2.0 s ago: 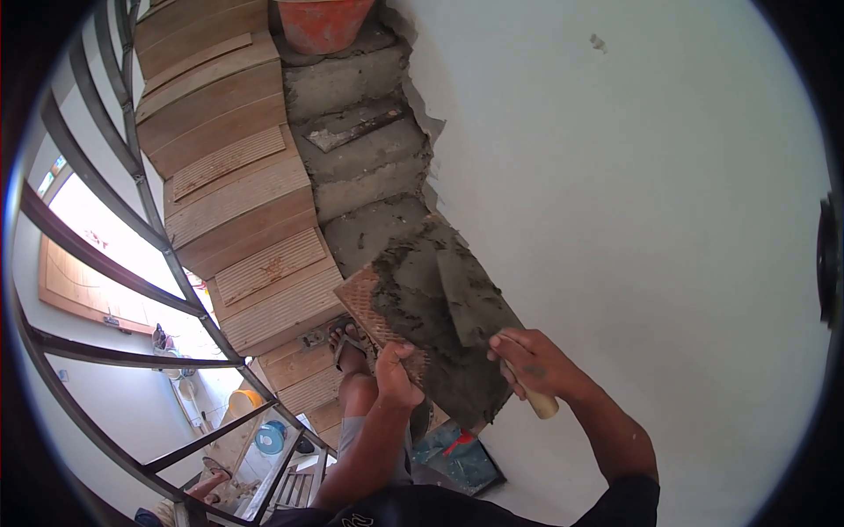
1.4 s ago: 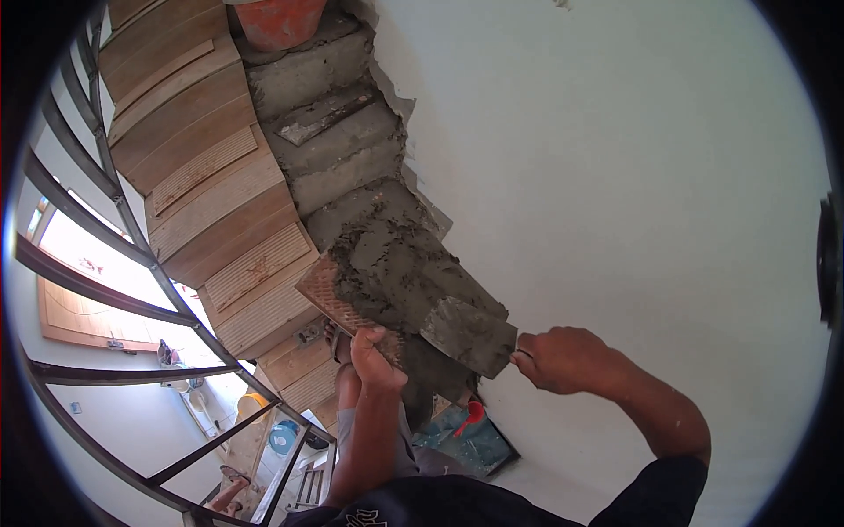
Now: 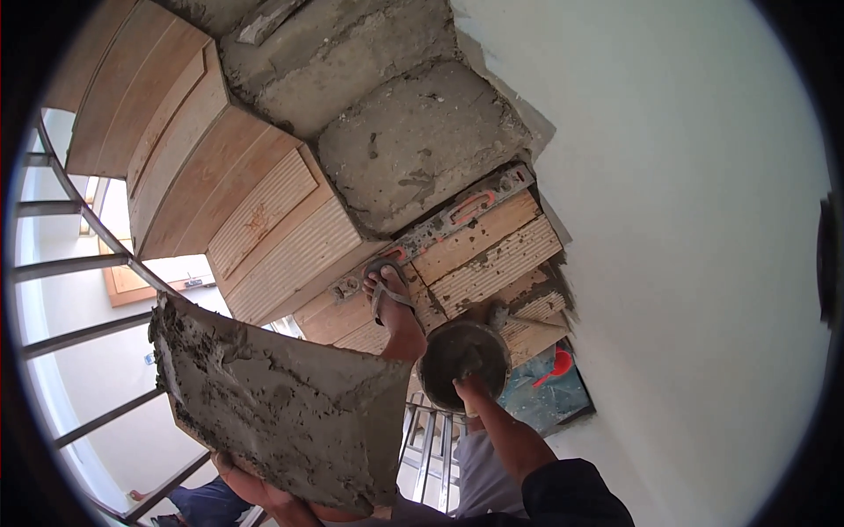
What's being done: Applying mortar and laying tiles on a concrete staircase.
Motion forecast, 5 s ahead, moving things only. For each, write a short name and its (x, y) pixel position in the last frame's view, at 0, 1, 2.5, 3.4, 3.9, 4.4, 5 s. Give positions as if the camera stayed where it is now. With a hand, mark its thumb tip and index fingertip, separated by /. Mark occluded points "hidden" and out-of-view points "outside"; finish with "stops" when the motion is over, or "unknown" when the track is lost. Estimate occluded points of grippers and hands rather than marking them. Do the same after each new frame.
wood-look ceramic tile: (280, 402) (380, 340) (480, 243) (472, 219) (462, 211) (453, 212) (455, 203)
trowel with wooden handle: (470, 375) hidden (483, 388) stops
left hand: (222, 448)/(221, 415) (354, 420)/(345, 366) (421, 291)/(421, 291) (404, 262)/(414, 261) (380, 272)/(399, 271) (375, 264)/(372, 248) (376, 255)/(373, 241)
right hand: (452, 381)/(463, 379) (408, 441)/(415, 398) (508, 253)/(501, 249) (494, 205)/(493, 212) (479, 192)/(477, 199) (472, 187)/(469, 193) (464, 176)/(462, 186)

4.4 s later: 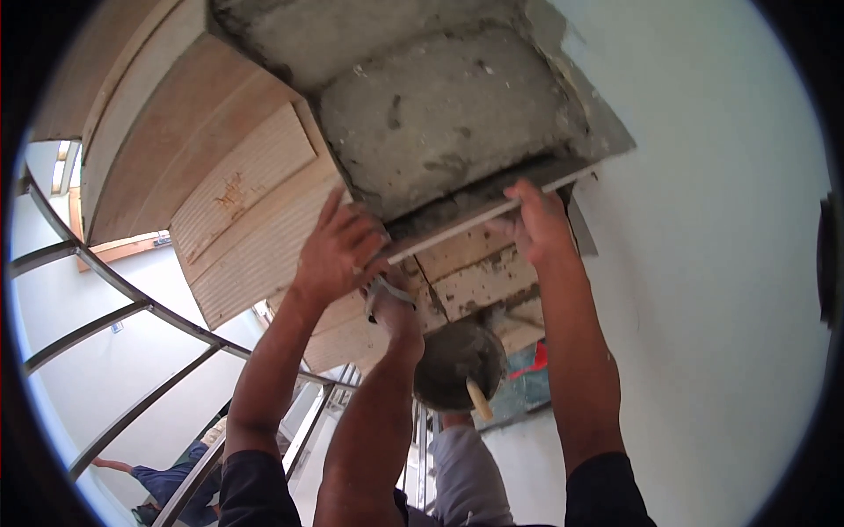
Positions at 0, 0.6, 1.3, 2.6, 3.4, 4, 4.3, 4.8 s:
wood-look ceramic tile: (483, 208) (485, 197) (485, 187) (487, 190) (489, 185) (486, 183) stops
rubber mallet: (509, 316) (509, 316) (504, 310) (487, 257) (500, 256) (488, 282) (478, 286) (468, 259)
left hand: (379, 260)/(378, 240) (380, 249)/(380, 232) (377, 244)/(377, 226) (399, 242)/(387, 235) (396, 238)/(385, 229) (394, 232)/(383, 222) stops
right hand: (507, 181)/(501, 187) (499, 167)/(490, 175) (521, 306)/(523, 302) (453, 256)/(446, 261) (448, 245)/(441, 250) (435, 255)/(423, 261) (414, 255)/(397, 258) (416, 257)/(402, 265)

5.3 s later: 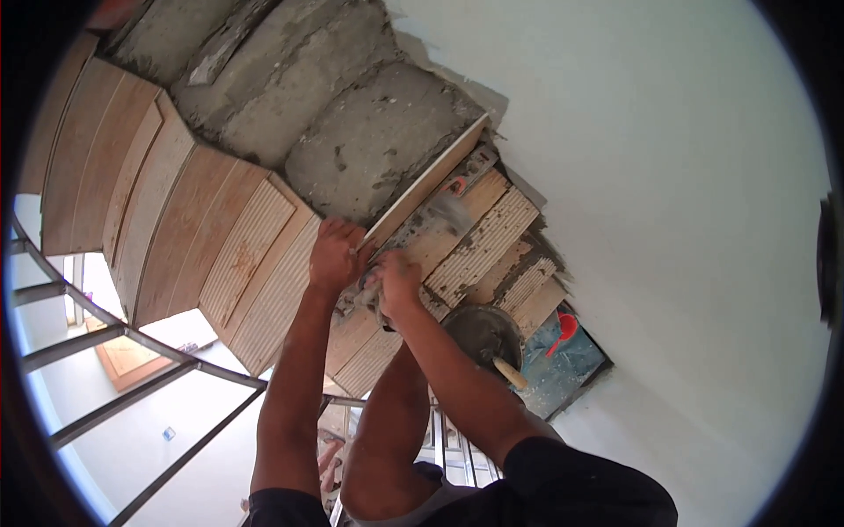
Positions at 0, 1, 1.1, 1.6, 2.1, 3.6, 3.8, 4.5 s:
rubber mallet: (430, 231) (466, 243) (480, 248) (489, 217) (481, 236) (473, 248) (432, 242) (433, 281)
left hand: (373, 247)/(362, 241) (382, 239)/(365, 232) (384, 238)/(366, 230) (388, 233)/(369, 230) (386, 233)/(368, 232) (384, 231)/(363, 231) (385, 232)/(365, 229) (380, 240)/(372, 228)
right hand: (409, 255)/(402, 265) (435, 264)/(431, 273) (447, 262)/(441, 270) (450, 236)/(448, 242) (438, 235)/(436, 244) (428, 251)/(422, 259) (398, 260)/(395, 272) (405, 295)/(402, 300)

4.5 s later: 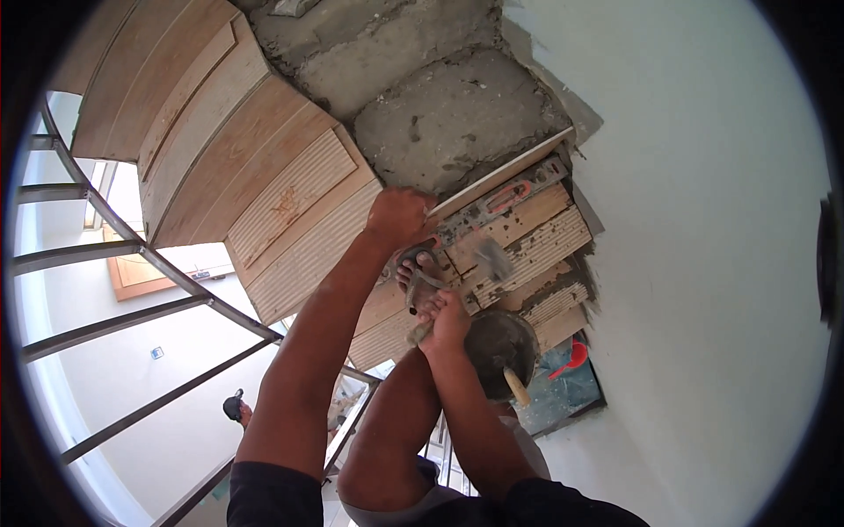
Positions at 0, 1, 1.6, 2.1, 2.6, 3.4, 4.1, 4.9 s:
rubber mallet: (475, 278) (469, 281) (479, 292) (456, 250) (561, 236) (509, 232) (494, 279) (447, 274)
left hand: (434, 222)/(428, 207) (434, 221)/(426, 209) (423, 223)/(410, 209) (415, 235)/(410, 223) stops
right hand: (443, 283)/(438, 288) (426, 263)/(420, 257) (447, 282)/(443, 284) (433, 270)/(423, 264) (506, 284)/(515, 279) (491, 283)/(484, 293) (492, 293)/(466, 298) (462, 289)/(440, 299)

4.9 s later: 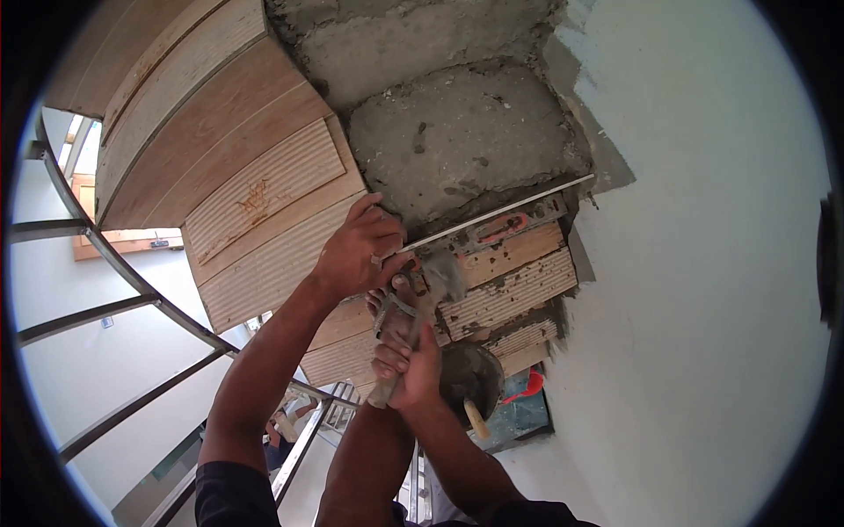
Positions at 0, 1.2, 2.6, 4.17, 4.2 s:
rubber mallet: (426, 307) (499, 320) (528, 336) (432, 305) (436, 305)
left hand: (404, 258)/(397, 249) (420, 248)/(404, 233) (397, 323)/(384, 267) (403, 257)/(395, 249) (403, 258)/(394, 250)
right hand: (440, 325)/(415, 334) (502, 327)/(489, 338) (518, 358)/(511, 371) (414, 325)/(407, 328) (411, 325)/(404, 328)

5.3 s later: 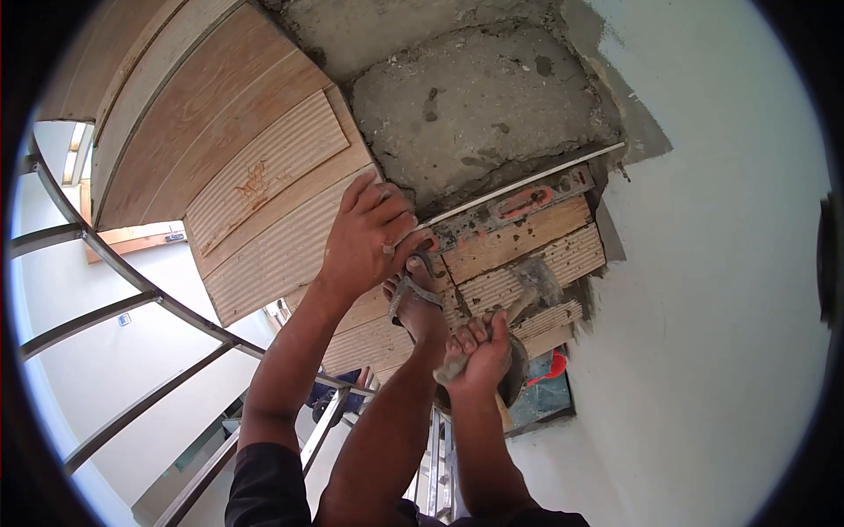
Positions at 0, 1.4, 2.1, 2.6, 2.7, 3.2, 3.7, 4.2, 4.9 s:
rubber mallet: (518, 306) (532, 293) (475, 289) (465, 282) (458, 272) (522, 315) (531, 320) stops
left hand: (419, 237)/(406, 226) (418, 236)/(404, 230) (420, 244)/(412, 230) (421, 242)/(408, 231) (420, 241)/(410, 229) (416, 242)/(407, 224) (413, 239)/(398, 228) (420, 236)/(397, 207) (426, 240)/(405, 223)
right hand: (502, 310)/(485, 320) (500, 336)/(489, 340) (473, 305)/(435, 312) (465, 296)/(431, 305) (466, 296)/(433, 307) (525, 331)/(498, 345) (531, 340)/(509, 356) stops

